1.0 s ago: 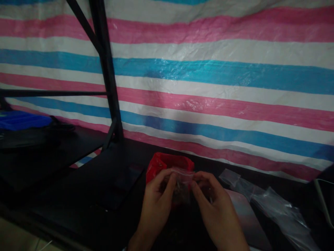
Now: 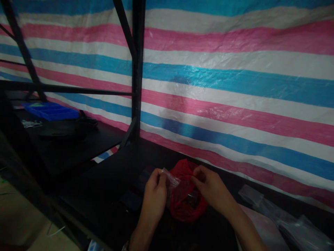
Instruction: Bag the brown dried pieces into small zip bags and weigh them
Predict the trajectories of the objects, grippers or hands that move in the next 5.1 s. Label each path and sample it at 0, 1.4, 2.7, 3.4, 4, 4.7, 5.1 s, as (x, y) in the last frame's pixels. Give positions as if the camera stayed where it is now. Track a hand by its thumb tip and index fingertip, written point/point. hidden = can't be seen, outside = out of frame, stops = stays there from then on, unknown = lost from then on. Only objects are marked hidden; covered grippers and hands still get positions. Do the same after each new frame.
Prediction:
small clear zip bag: (169, 183) (212, 201) (265, 237) (265, 237) (261, 237) (179, 190) (173, 189)
red plastic bag of brown dried pieces: (186, 192) (185, 184) stops
small clear plastic scoop cup: (192, 199) hidden hidden hidden hidden hidden (191, 191)
left hand: (166, 169)/(167, 180) (214, 186)/(215, 191) (228, 200)/(226, 204) (224, 198)/(223, 202) (246, 219)/(256, 223) (192, 186)/(179, 171) (173, 189)/(171, 176)
right hand: (191, 176)/(191, 178) (224, 190)/(219, 194) (286, 209)/(274, 210) (273, 209)/(262, 212) (272, 213)/(259, 208) (205, 183)/(198, 181) (196, 196)/(185, 187)

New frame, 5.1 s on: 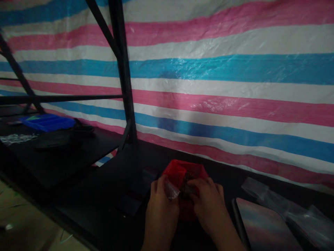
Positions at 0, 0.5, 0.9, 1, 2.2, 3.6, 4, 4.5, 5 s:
small clear zip bag: (171, 190) (163, 187) (177, 192) (180, 193) (194, 189) (281, 239) (281, 239) (275, 234) (240, 205)
left hand: (170, 190)/(169, 176) (172, 180)/(166, 174) (185, 185)/(184, 185) (187, 186)/(187, 186) unknown
right hand: (195, 195)/(184, 187) (193, 193)/(185, 183) (193, 190)/(186, 180) (193, 193)/(183, 184) (204, 192)/(199, 191) (293, 201)/(279, 201) (286, 202)/(274, 204) (273, 203)/(264, 196) (247, 196)/(243, 187)

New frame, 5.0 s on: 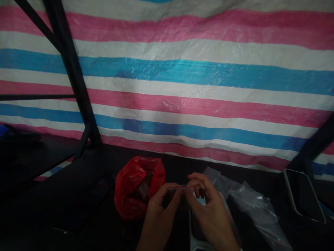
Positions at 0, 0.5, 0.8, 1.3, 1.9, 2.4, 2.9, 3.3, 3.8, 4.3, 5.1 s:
small clear zip bag: (184, 195) (178, 195) (171, 192) (181, 171) (183, 176) stops
small clear zip bag: (211, 175) (211, 175) (211, 175) (211, 175) (204, 175) (150, 189) (125, 190) (115, 193) (106, 193) (118, 190) (138, 192)
small clear plastic scoop cup: (144, 190) (144, 190) (144, 190) hidden hidden hidden (154, 189) (149, 188) (144, 188) (154, 179) (146, 186)
left hand: (182, 188)/(183, 189) (175, 187)/(177, 191) (167, 187)/(169, 194) (146, 181)/(153, 173) (158, 189)/(162, 180) (145, 186)/(148, 179) (119, 192)/(125, 191) (122, 184)/(125, 193) (117, 182)/(120, 192) (125, 181)/(126, 179) (141, 195)/(144, 181)
right hand: (186, 186)/(187, 178) (177, 185)/(179, 175) (169, 187)/(169, 176) (180, 166)/(180, 165) (206, 175)/(203, 170) (162, 170)/(161, 172) (155, 192)/(153, 182) (169, 188)/(158, 183) (150, 192)/(141, 186) (153, 181)/(147, 173) (147, 196)/(132, 186)

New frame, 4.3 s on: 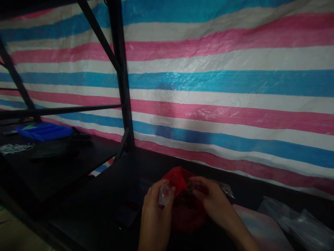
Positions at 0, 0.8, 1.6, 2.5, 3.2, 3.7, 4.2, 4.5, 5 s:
small clear zip bag: (164, 195) (185, 201) (180, 198) (179, 195) (162, 196) (153, 198) (148, 198) (158, 195) (152, 184)
small clear plastic scoop cup: (194, 188) (197, 196) (186, 194) (201, 174) (183, 192) (179, 197) (194, 193) (191, 192) (187, 191)
left hand: (173, 187)/(170, 184) (191, 204)/(188, 190) (172, 191)/(180, 189) (181, 190)/(186, 188) (166, 184)/(168, 193) (157, 187)/(161, 187) (150, 184)/(154, 182) (166, 181)/(166, 188) (159, 176)/(155, 177)
right hand: (194, 190)/(186, 180) (198, 206)/(184, 194) (192, 197)/(173, 187) (204, 179)/(192, 168) (194, 198)/(180, 185) (185, 204)/(172, 193) (204, 200)/(189, 187) (200, 202)/(187, 188) (192, 197)/(181, 185)

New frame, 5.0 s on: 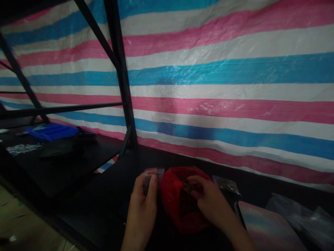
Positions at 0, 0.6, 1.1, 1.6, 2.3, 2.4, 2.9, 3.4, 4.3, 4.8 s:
small clear zip bag: (153, 180) (192, 192) (188, 192) (177, 193) (161, 193) (161, 193) (170, 192) (179, 197) (165, 196) (157, 193)
small clear plastic scoop cup: (190, 188) (200, 183) (193, 183) (193, 200) (189, 199) (189, 198) (193, 181) (183, 190) (189, 199) (185, 196)
left hand: (161, 172)/(157, 173) (194, 198)/(189, 177) (190, 194)/(187, 177) unknown
right hand: (195, 193)/(184, 181) (207, 187)/(193, 175) (208, 182)/(187, 174) (209, 211)/(189, 201) (193, 205)/(176, 195) (193, 206)/(176, 194) (197, 187)/(187, 173) (196, 198)/(171, 185) (197, 203)/(179, 196) (190, 201)/(179, 191)

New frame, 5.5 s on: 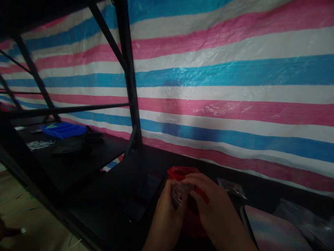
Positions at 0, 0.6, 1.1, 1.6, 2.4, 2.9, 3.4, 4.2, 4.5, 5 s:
small clear zip bag: (177, 195) (176, 195) (169, 195) (159, 195) (174, 196) (171, 194) (176, 197) (185, 193) (213, 200) (235, 205)
small clear plastic scoop cup: (184, 188) (184, 186) (193, 198) (189, 196) (181, 190) (194, 187) (181, 190) hidden hidden (196, 205)
left hand: (187, 190)/(185, 188) (187, 189)/(184, 187) (181, 195)/(174, 188) (171, 190)/(166, 186) (185, 190)/(183, 190) (183, 186)/(177, 188) (185, 192)/(183, 188) (192, 197)/(180, 178) (207, 192)/(203, 186) (248, 213)/(220, 182)
right hand: (193, 190)/(179, 187) (194, 186)/(177, 181) (202, 205)/(185, 197) (194, 207)/(180, 194) (189, 192)/(174, 189) (199, 189)/(187, 184) (192, 191)/(175, 188) (195, 190)/(189, 191) (223, 190)/(214, 190) (249, 198)/(240, 199)

